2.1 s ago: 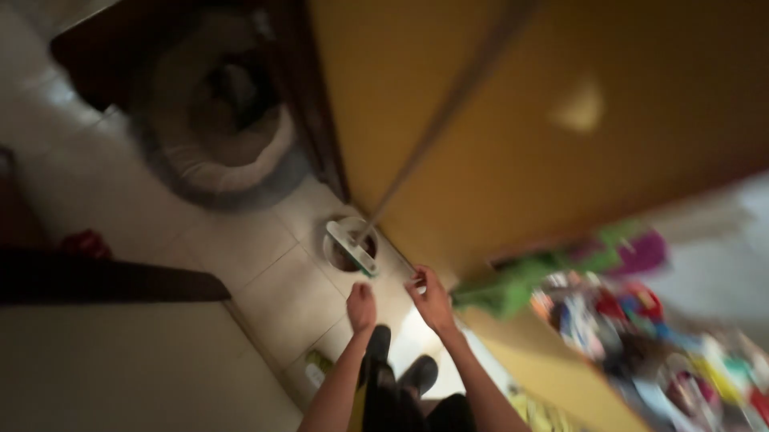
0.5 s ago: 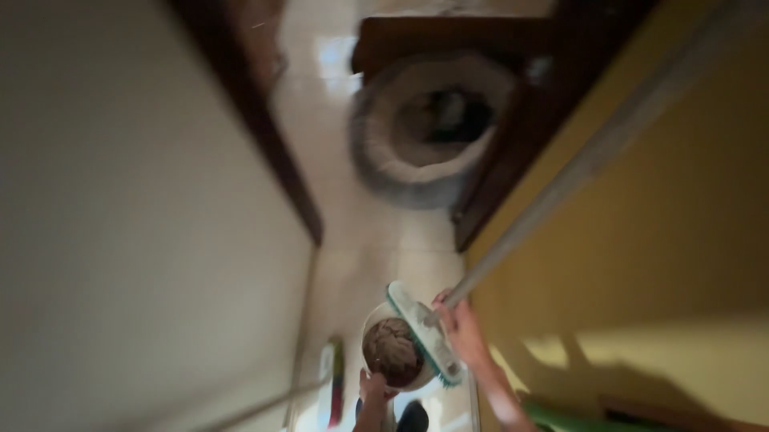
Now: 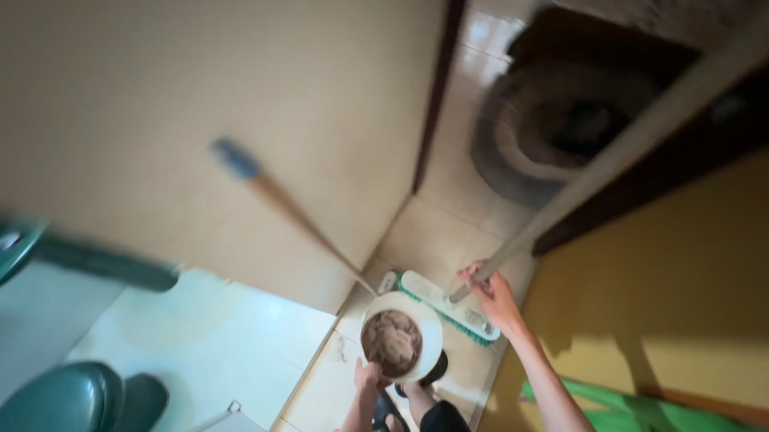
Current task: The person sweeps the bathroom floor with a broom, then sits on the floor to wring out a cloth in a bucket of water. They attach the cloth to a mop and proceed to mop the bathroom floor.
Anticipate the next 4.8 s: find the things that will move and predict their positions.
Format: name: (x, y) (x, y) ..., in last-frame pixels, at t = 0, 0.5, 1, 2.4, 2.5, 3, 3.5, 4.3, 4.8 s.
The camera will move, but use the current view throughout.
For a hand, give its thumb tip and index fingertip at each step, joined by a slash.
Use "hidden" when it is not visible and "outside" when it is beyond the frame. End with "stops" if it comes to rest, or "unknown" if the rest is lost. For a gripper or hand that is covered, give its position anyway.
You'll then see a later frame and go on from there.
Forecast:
white plastic bucket: (401, 337) (320, 386) (291, 401) (305, 399) (303, 399) (292, 405) (274, 381) (261, 343) (256, 342)
broom with green bristles: (511, 248) (447, 262) (443, 222) (419, 225) (416, 222) (401, 218) (373, 268) (373, 268) hidden
pale pinkish cleaning cloth: (392, 340) (323, 389) (298, 406) (314, 396) (312, 397) (302, 405) (279, 384) (269, 344) (267, 344)
left hand: (377, 368)/(359, 358) (316, 431)/(297, 421) outside outside outside outside (287, 416)/(276, 415) (269, 369)/(262, 376) (240, 371)/(237, 369)
right hand: (470, 280)/(468, 278) (424, 273)/(424, 277) (433, 228)/(436, 222) (413, 229)/(427, 244) (410, 229)/(419, 235) (398, 224)/(408, 218) (322, 328)/(322, 327) (278, 343)/(275, 338) (264, 339)/(260, 336)

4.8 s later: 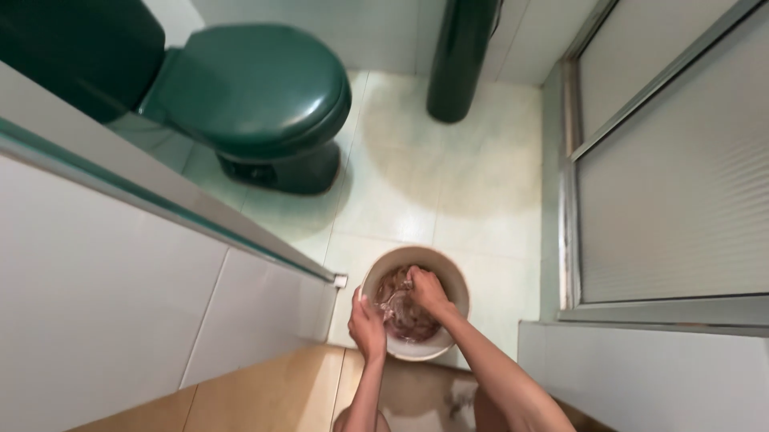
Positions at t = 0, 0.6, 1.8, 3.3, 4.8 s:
white plastic bucket: (415, 301) (424, 276) (428, 271) stops
pale pinkish cleaning cloth: (406, 302) (430, 275) (423, 268) (427, 261) (412, 265)
left hand: (362, 300)/(360, 290) (375, 266)/(373, 258) (425, 251)/(421, 258) (437, 279)/(420, 247) (416, 271)/(410, 272)
right hand: (410, 292)/(410, 284) (429, 253)/(433, 242) (433, 273)/(435, 249) (433, 255)/(443, 242) (430, 279)/(430, 241)

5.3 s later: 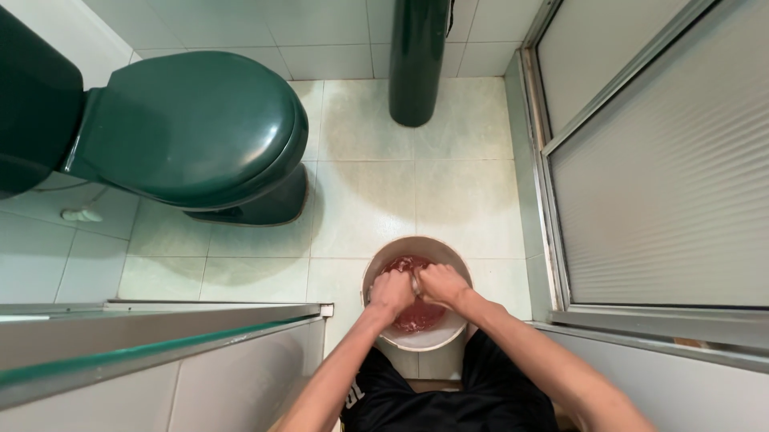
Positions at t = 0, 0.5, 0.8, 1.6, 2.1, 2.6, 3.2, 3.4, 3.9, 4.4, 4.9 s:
pale pinkish cleaning cloth: (415, 286) (419, 286) (416, 282) (403, 290) (407, 297) (412, 285) (399, 296) (394, 306) (415, 288) (423, 279) (411, 276)
left hand: (409, 292)/(404, 292) (407, 289)/(413, 282) (405, 290)/(402, 278) (415, 291)/(410, 282) (411, 308)/(405, 299) (406, 282)/(408, 280) (398, 287)/(399, 292) (403, 303)/(404, 299) (403, 291)/(409, 280) (404, 269)/(408, 265) (407, 283)/(406, 285)
right hand: (426, 296)/(427, 288) (424, 311)/(427, 307) (409, 295)/(422, 278) (425, 315)/(417, 277) (410, 305)/(411, 287) (418, 300)/(423, 303) (427, 301)/(417, 267) (433, 299)/(412, 268) (419, 305)/(425, 308) (422, 293)/(430, 286) (433, 293)/(427, 265)

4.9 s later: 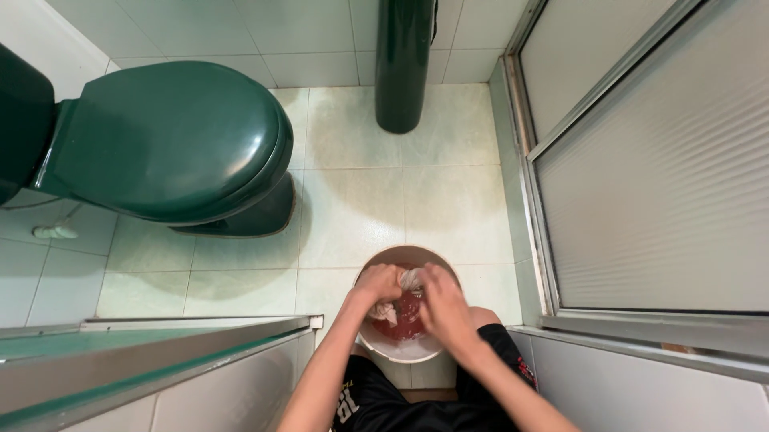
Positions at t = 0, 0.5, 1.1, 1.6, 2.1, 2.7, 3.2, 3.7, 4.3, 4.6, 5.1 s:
pale pinkish cleaning cloth: (402, 284) (411, 295) (410, 282) (404, 294) (414, 298) (429, 299) (413, 275) (403, 277) (416, 284) (429, 305) (422, 292)
left hand: (399, 291)/(398, 293) (395, 299)/(402, 291) (409, 300)/(407, 291) (411, 307)/(408, 302) (406, 305)/(402, 302) (404, 284)/(407, 283) (406, 287)/(407, 285) (408, 292)/(407, 291) (411, 293)/(407, 285) (406, 289)/(408, 284) (402, 296)/(405, 283)
right hand: (425, 301)/(419, 273) (416, 312)/(427, 310) (429, 300)/(435, 275) (414, 277)/(406, 271) (423, 309)/(428, 302) (412, 303)/(414, 305) (447, 261)/(410, 287) (401, 277)/(396, 267) (426, 292)/(432, 290) (423, 311)/(428, 315) (413, 305)/(424, 299)

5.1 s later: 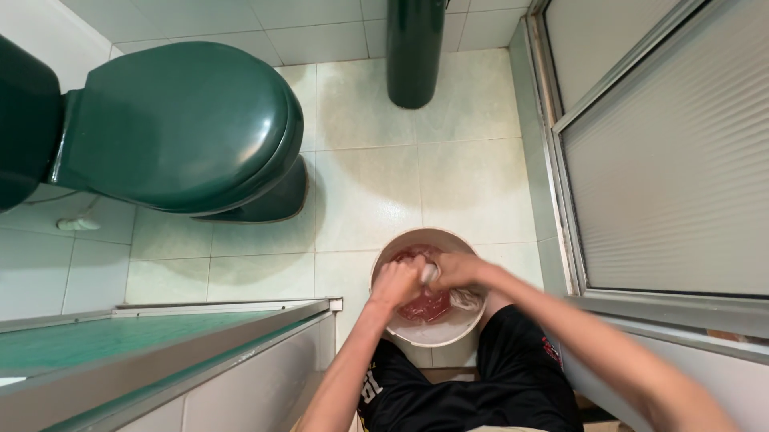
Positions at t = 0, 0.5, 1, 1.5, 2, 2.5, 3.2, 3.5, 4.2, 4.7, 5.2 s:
pale pinkish cleaning cloth: (437, 281) (429, 274) (457, 291) (456, 287) (425, 269) (422, 250) (425, 259) (422, 262) (437, 272) (436, 266) (470, 274)
left hand: (416, 284)/(419, 271) (417, 289)/(411, 286) (417, 261)/(419, 262) (417, 269)/(424, 265) (411, 274)/(411, 266) (420, 260)/(423, 242) (418, 270)/(418, 268) (416, 271)/(419, 269) (415, 257)/(407, 237) (436, 260)/(434, 251) (401, 294)/(403, 281)
right hand: (428, 295)/(440, 289) (431, 295)/(435, 281) (430, 301)/(442, 295) (429, 296)/(437, 289) (432, 281)/(426, 255) (437, 259)/(433, 255) (441, 267)/(433, 254) (438, 277)/(427, 250) (444, 252)/(440, 239) (436, 278)/(437, 263) (481, 283)/(481, 268)

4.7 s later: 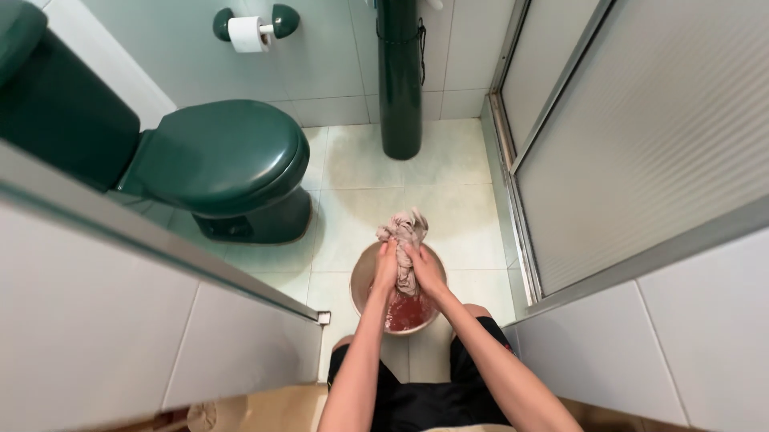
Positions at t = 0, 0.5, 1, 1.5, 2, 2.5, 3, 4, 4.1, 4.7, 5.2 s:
white plastic bucket: (398, 289) (398, 289) (403, 277) (407, 281) (354, 373) outside outside outside stops
pale pinkish cleaning cloth: (404, 246) (433, 258) (433, 257) (437, 258) (404, 339) outside outside outside outside (412, 9) hidden
left hand: (402, 237)/(404, 238) (379, 283)/(382, 274) (375, 280)/(378, 268) (358, 291)/(354, 280) (297, 375)/(298, 366) outside outside outside outside (319, 133)/(343, 131) unknown
right hand: (400, 250)/(406, 247) (439, 261)/(444, 257) (431, 259)/(442, 253) (434, 254)/(448, 255) (396, 336)/(418, 336) outside outside outside outside outside unknown

